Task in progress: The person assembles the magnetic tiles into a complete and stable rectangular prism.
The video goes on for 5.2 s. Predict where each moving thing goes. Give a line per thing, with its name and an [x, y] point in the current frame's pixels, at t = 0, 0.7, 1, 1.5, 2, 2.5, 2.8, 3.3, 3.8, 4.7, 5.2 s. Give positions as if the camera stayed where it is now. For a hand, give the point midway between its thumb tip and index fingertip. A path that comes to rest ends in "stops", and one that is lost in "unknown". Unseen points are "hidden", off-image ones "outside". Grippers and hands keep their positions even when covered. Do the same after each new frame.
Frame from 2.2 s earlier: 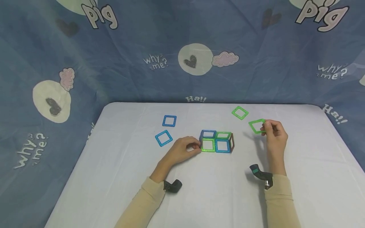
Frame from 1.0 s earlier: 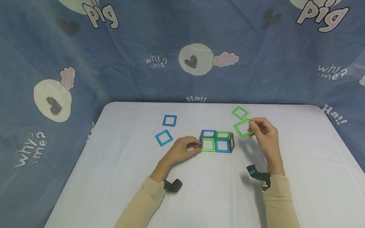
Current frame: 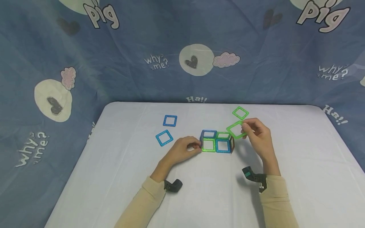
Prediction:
green square magnetic tile: [237, 130] [231, 132] [228, 133] [225, 135] [223, 138] [220, 140] [219, 141] [218, 143] [217, 145] stops
right hand: [237, 124] [230, 127] [228, 127] [223, 130] [218, 132] [215, 135] [214, 136] [211, 139] [210, 141] stops

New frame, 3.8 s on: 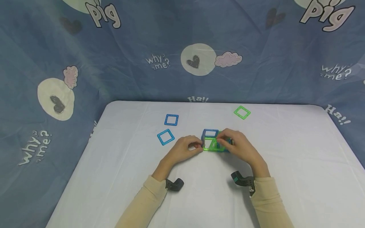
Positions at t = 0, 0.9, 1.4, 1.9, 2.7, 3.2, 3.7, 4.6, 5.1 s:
green square magnetic tile: [218, 144] [218, 145] [216, 146] [215, 146] [212, 146] stops
right hand: [211, 141] [210, 142] [209, 143] [208, 143] [205, 144] [204, 143] [204, 143] [214, 136] [208, 145]

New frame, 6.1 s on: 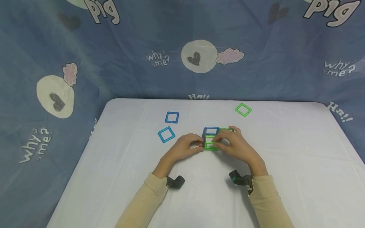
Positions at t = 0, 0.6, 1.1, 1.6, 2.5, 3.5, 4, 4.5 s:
right hand: [208, 144] [221, 129] [234, 126] [237, 125] [239, 116] [238, 115] [238, 116] [240, 113]

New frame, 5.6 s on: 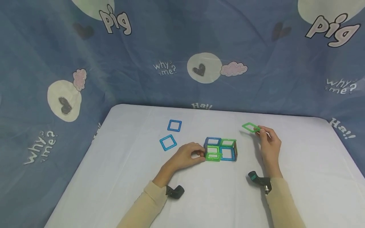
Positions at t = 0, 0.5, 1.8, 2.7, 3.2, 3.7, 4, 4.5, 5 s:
green square magnetic tile: [251, 127] [257, 126] [250, 136] [244, 141] [242, 144] [238, 149] [236, 151] [233, 155] [234, 160]
right hand: [254, 128] [260, 127] [253, 133] [247, 138] [244, 140] [240, 144] [238, 146] [236, 150] [235, 154]

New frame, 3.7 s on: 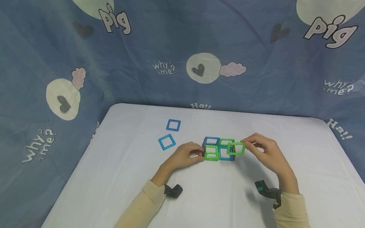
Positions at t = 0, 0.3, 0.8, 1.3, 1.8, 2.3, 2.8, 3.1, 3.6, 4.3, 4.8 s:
green square magnetic tile: [236, 148] [234, 151] [231, 155] [232, 160] [231, 164] [232, 167] [232, 170] [230, 171] [227, 166] [225, 161] [225, 159]
right hand: [238, 144] [236, 146] [234, 150] [234, 153] [234, 157] [232, 162] [232, 165] [232, 166] [229, 164] [228, 160] [227, 158]

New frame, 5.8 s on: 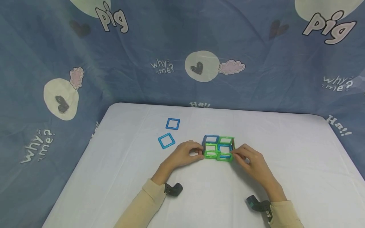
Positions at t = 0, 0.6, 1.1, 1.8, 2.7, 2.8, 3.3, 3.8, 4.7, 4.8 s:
right hand: [227, 155] [226, 154] [215, 154] [215, 154] [216, 154] [216, 154] [216, 155] [216, 154] [238, 145] [237, 146]

